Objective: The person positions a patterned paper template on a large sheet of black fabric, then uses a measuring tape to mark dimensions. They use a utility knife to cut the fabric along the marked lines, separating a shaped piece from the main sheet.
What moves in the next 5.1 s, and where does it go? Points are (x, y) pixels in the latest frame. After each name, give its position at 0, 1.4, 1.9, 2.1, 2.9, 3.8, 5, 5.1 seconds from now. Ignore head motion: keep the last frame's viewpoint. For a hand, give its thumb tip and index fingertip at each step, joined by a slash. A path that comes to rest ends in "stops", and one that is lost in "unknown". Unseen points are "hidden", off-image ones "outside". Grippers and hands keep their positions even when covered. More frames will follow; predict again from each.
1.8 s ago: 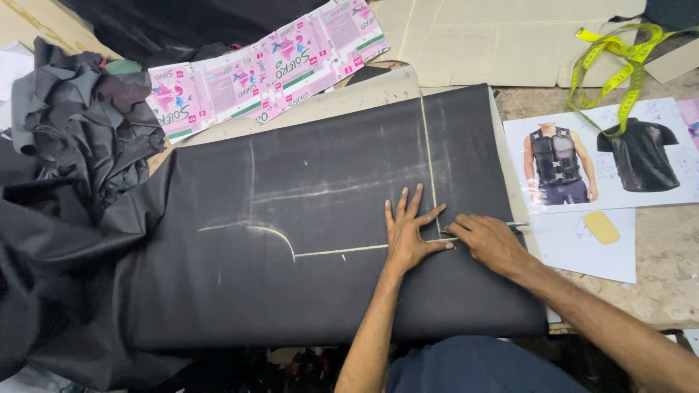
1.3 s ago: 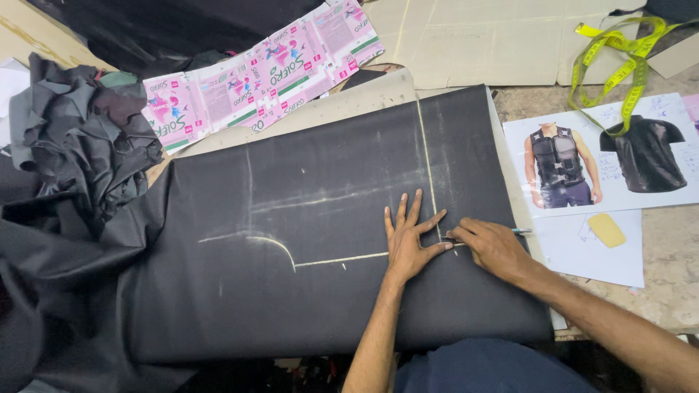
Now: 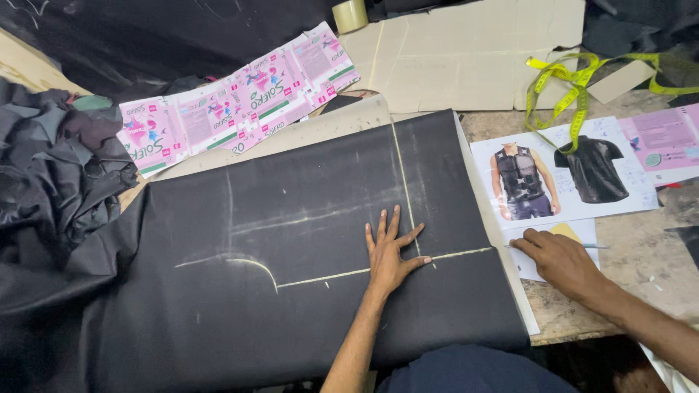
blue utility knife: (568, 245) (389, 128) (401, 179) (411, 220) (422, 278) hidden (448, 293) (449, 291)
rectangular black fabric offcut: (440, 183) (440, 183) (440, 183) (440, 183) (440, 183) outside hidden hidden
left hand: (432, 263)/(422, 227) (383, 128)/(392, 112) (390, 128)/(394, 117) (391, 119)/(393, 105) (404, 126)/(406, 118) outside (382, 282)/(343, 266) (380, 283)/(340, 264)
right hand: (543, 255)/(515, 239) (388, 136)/(389, 119) (399, 181)/(400, 166) (407, 222)/(410, 205) (416, 281)/(419, 257) outside (443, 305)/(427, 274) (444, 305)/(432, 275)

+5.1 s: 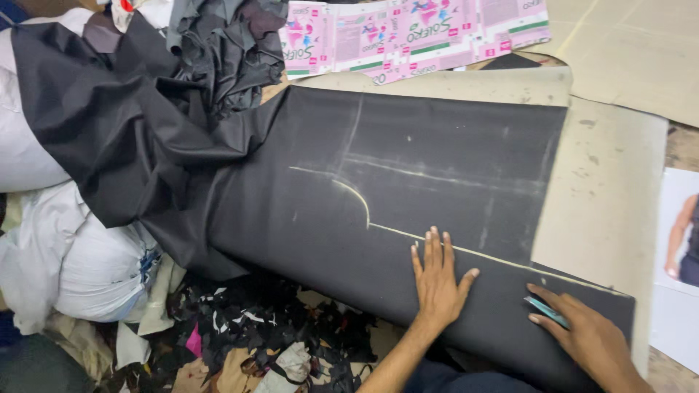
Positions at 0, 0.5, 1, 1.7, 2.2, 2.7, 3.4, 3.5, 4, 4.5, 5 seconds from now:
blue utility knife: (547, 312) (568, 309) (511, 259) (434, 193) (376, 155) (369, 153) (368, 152) (366, 152) (368, 153) (375, 154) (428, 164)
left hand: (476, 269)/(443, 232) (319, 169)/(299, 149) (337, 166)/(326, 134) (347, 165)/(350, 126) (345, 165)/(348, 123) (345, 164)/(348, 121) (345, 163)/(350, 125) (347, 158)/(352, 128) stops

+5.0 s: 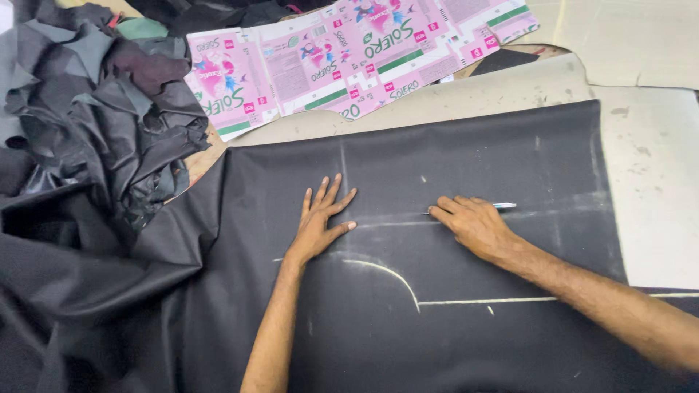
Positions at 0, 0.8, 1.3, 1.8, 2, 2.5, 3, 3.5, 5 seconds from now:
blue utility knife: (472, 209) (632, 198) (677, 210) (532, 275) (530, 271) (520, 266) (355, 215) (325, 157) (329, 176)
left hand: (357, 228)/(356, 192) (358, 228)/(357, 192) (357, 232)/(346, 184) (351, 221)/(341, 175) (342, 217)/(338, 174) (331, 159)/(339, 138) (330, 142)/(344, 124) (323, 146)/(345, 131) (334, 142)/(346, 128)
right hand: (453, 220)/(433, 207) (615, 208)/(589, 196) (688, 229)/(666, 202) (538, 286)/(533, 265) (537, 286)/(534, 265) (515, 284)/(519, 264) (353, 225)/(362, 204) (321, 162)/(327, 145) (327, 185)/(329, 163)

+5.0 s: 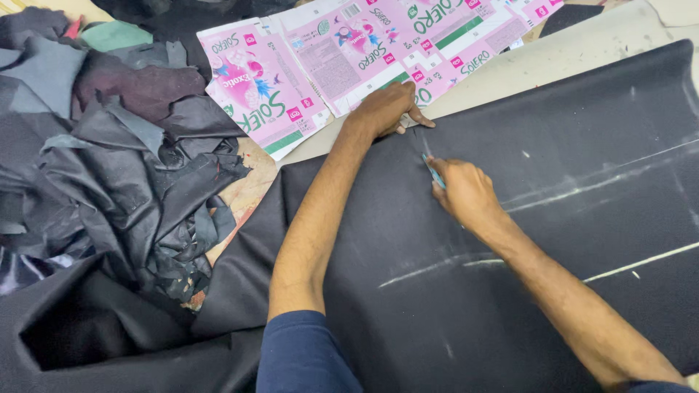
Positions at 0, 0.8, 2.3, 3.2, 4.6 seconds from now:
blue utility knife: (435, 174) (474, 275) (510, 302) (523, 267) (569, 264)
left hand: (414, 134)/(424, 116) (452, 244)/(483, 243) (482, 308)/(491, 260) (493, 286)/(489, 259) (488, 284)/(485, 252)
right hand: (436, 185)/(430, 159) (474, 287)/(469, 259) (510, 314)/(489, 284) (532, 268)/(496, 266) (586, 278)/(560, 260)

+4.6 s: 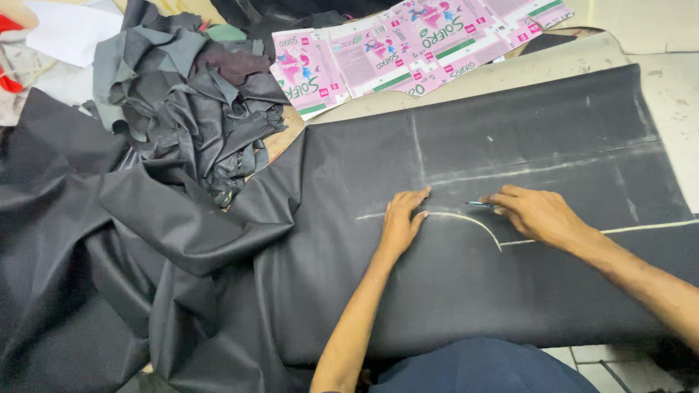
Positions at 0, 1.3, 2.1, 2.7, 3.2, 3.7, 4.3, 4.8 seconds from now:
blue utility knife: (488, 204) (484, 218) (494, 226) (507, 251) (509, 265) (550, 254) (554, 244) (648, 235)
left hand: (428, 215)/(426, 188) (424, 209)/(422, 190) (452, 213)/(465, 196) (489, 245)/(501, 217) (491, 242)/(508, 229) (495, 241)/(510, 227) (524, 255)/(519, 235) (529, 255)/(524, 236)
right hand: (498, 216)/(483, 202) (489, 220)/(468, 209) (499, 232)/(483, 217) (510, 256)/(503, 237) (515, 281)/(509, 254) (537, 263)/(516, 247) (540, 259)/(521, 243) (632, 244)/(611, 234)

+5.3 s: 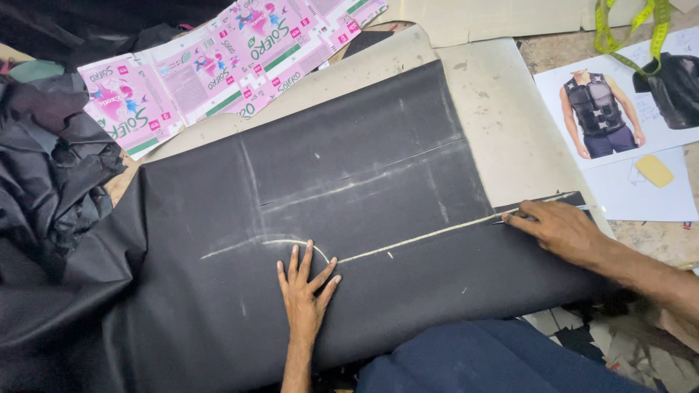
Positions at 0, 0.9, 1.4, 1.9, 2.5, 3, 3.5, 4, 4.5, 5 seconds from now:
blue utility knife: (541, 214) (536, 167) (484, 167) (498, 145) (516, 118) (516, 118) (516, 118) (516, 118) (516, 118) (386, 154)
curved black fabric vest panel: (382, 213) (382, 213) (382, 213) (382, 213) (383, 211) (433, 188) (426, 195) (412, 195) (393, 226) (365, 235)
left hand: (339, 279)/(335, 262) (409, 266)/(403, 247) (500, 276)/(485, 229) (494, 271)/(486, 230) (245, 219)/(238, 206) (248, 216)/(241, 206) (294, 171)/(284, 176) (301, 168)/(286, 169) (254, 212)/(250, 215) (252, 216)/(254, 216)
right hand: (536, 229)/(505, 214) (526, 221)/(509, 216) (510, 217)/(497, 214) (509, 132)/(487, 126) (454, 185)/(474, 169) (497, 155)/(507, 140) (500, 175)/(523, 152) (488, 181)/(496, 164) (496, 159)/(503, 122) (400, 172)/(395, 157)

